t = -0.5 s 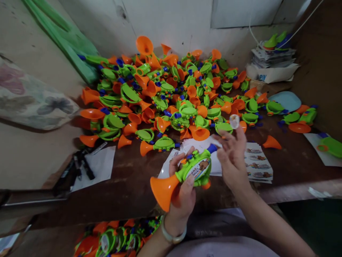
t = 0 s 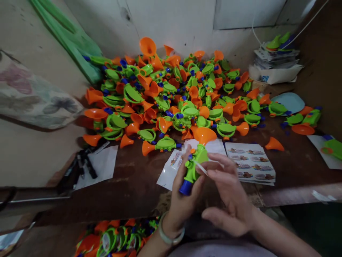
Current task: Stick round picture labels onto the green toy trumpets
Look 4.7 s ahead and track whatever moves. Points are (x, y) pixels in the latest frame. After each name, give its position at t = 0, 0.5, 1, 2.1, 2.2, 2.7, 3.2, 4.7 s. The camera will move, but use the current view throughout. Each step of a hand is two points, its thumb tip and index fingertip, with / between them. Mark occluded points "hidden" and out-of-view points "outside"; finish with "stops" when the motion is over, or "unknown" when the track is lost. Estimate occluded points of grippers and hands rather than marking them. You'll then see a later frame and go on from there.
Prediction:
white sheet of picture labels: (171, 170) (171, 170) (171, 170) (171, 170) (178, 173) (179, 172) (178, 162) (189, 165)
green toy trumpet with orange bell: (194, 163) (201, 169) (201, 168) (137, 174) (135, 180) (132, 183) stops
oval picture label: (201, 168) (206, 174) (205, 172) (137, 173) (134, 180) (131, 184) stops
left hand: (203, 178)/(190, 153) (204, 186)/(191, 157) (201, 181)/(192, 157) (136, 178)/(128, 174) (136, 182)/(127, 177) (169, 183)/(165, 169) (167, 180)/(146, 166) (192, 160)/(194, 157)
right hand: (205, 205)/(211, 172) (212, 162)/(216, 163) (210, 162)/(216, 165) (193, 165)/(195, 147) (188, 173)/(189, 148) (188, 173)/(183, 153) (192, 157)/(192, 145) (211, 174)/(206, 174)

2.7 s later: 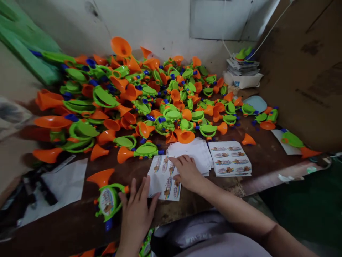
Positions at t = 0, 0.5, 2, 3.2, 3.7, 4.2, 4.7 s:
white sheet of picture labels: (165, 178) (161, 169) (173, 168) (176, 151) stops
green toy trumpet with orange bell: (145, 151) (145, 151) (145, 151) (191, 182) (181, 170) (182, 167) (180, 165)
oval picture label: hidden hidden hidden (192, 131) (186, 171) (185, 170) (183, 169)
oval picture label: hidden hidden (191, 161) (216, 120) (217, 124) (221, 124) (225, 124)
left hand: (155, 191)/(149, 177) (151, 189)/(126, 177) (177, 164)/(179, 160) (196, 201)/(187, 165) (184, 184)/(169, 161) (183, 178)/(170, 160) (182, 173)/(169, 162)
right hand: (175, 177)/(168, 158) (178, 161)/(177, 148) (196, 174)/(192, 176) (197, 147)/(215, 128) (198, 161)/(220, 135) (197, 163)/(222, 138) (197, 159)/(223, 139)

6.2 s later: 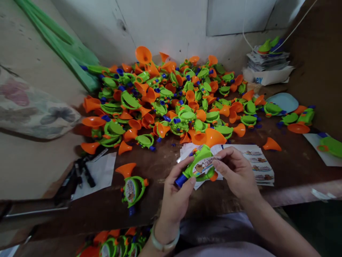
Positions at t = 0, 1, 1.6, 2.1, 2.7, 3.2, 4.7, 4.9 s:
white sheet of picture labels: (190, 155) (190, 155) (190, 155) (197, 165) (207, 195) (205, 196) (215, 173) (210, 170)
green toy trumpet with orange bell: (200, 164) (202, 166) (175, 169) (137, 179) (139, 181) stops
oval picture label: (204, 166) (205, 169) (178, 169) (158, 174) (137, 179) stops
left hand: (198, 176)/(191, 159) (199, 176)/(196, 163) (175, 179)/(171, 170) (156, 175)/(156, 165) (203, 170)/(202, 159) (202, 172)/(200, 164) (204, 156)/(207, 153) (209, 151)/(215, 151)
right hand: (211, 160)/(217, 161) (212, 161)/(215, 165) (213, 152)/(223, 136) (207, 161)/(208, 146) (208, 172)/(203, 169) (211, 180)/(204, 184) (226, 193)/(216, 198) (234, 182)/(230, 181)

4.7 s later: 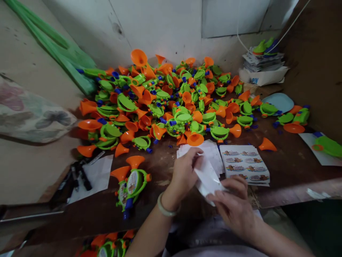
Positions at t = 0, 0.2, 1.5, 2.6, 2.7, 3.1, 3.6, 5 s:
green toy trumpet with orange bell: (196, 133) (196, 133) (185, 160) (196, 163) (196, 163) (194, 163) (191, 166) (195, 166)
oval picture label: hidden (218, 177) (222, 160) (201, 169) (200, 169) (198, 167) (196, 167) hidden
oval picture label: hidden hidden (250, 119) (230, 123) (231, 123) (233, 117) (240, 113) (197, 170)
left hand: (199, 157)/(203, 154) (205, 152)/(211, 152) (189, 161)/(179, 148) (199, 175)/(185, 154) (198, 172)/(185, 155) (197, 174)/(183, 156) (191, 174)/(178, 155) (196, 175)/(188, 161)
right hand: (220, 194)/(209, 200) (228, 183)/(223, 182) (217, 166)/(252, 133) (211, 161)/(238, 132) (210, 161)/(236, 133) (208, 158)/(237, 130) (211, 149)/(238, 121) (204, 162)/(208, 163)

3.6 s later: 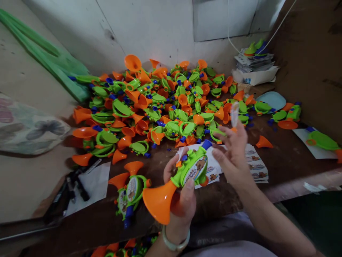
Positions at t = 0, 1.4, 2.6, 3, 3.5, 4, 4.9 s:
white sheet of picture labels: (211, 171) (211, 171) (196, 174) (198, 172) (194, 178) (196, 173) (194, 169)
green toy trumpet with orange bell: (191, 169) (190, 170) (153, 179) (161, 180) stops
oval picture label: (235, 115) (195, 173) (152, 177) (155, 179) (158, 182) stops
left hand: (191, 177)/(177, 158) (196, 178)/(188, 164) (161, 193)/(169, 179) (191, 188)/(188, 175) (190, 160)/(186, 153) (192, 165)/(191, 158) (183, 151)/(181, 149)
right hand: (209, 151)/(233, 121) (204, 164)/(207, 165) (205, 172)/(208, 152) (210, 173)/(207, 155) (205, 177)/(203, 155) (215, 174)/(206, 178) (218, 174)/(221, 157)

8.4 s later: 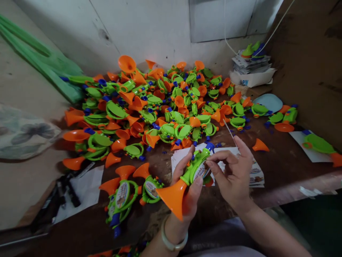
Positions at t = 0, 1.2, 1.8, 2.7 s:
oval picture label: (230, 132) (195, 153) (195, 173) (195, 173)
left hand: (199, 178)/(188, 157) (199, 180)/(185, 152) (196, 186)/(184, 155) (194, 180)/(184, 158)
right hand: (209, 160)/(230, 137) (202, 205)/(201, 164) (196, 166)/(200, 166) (198, 165)/(195, 166)

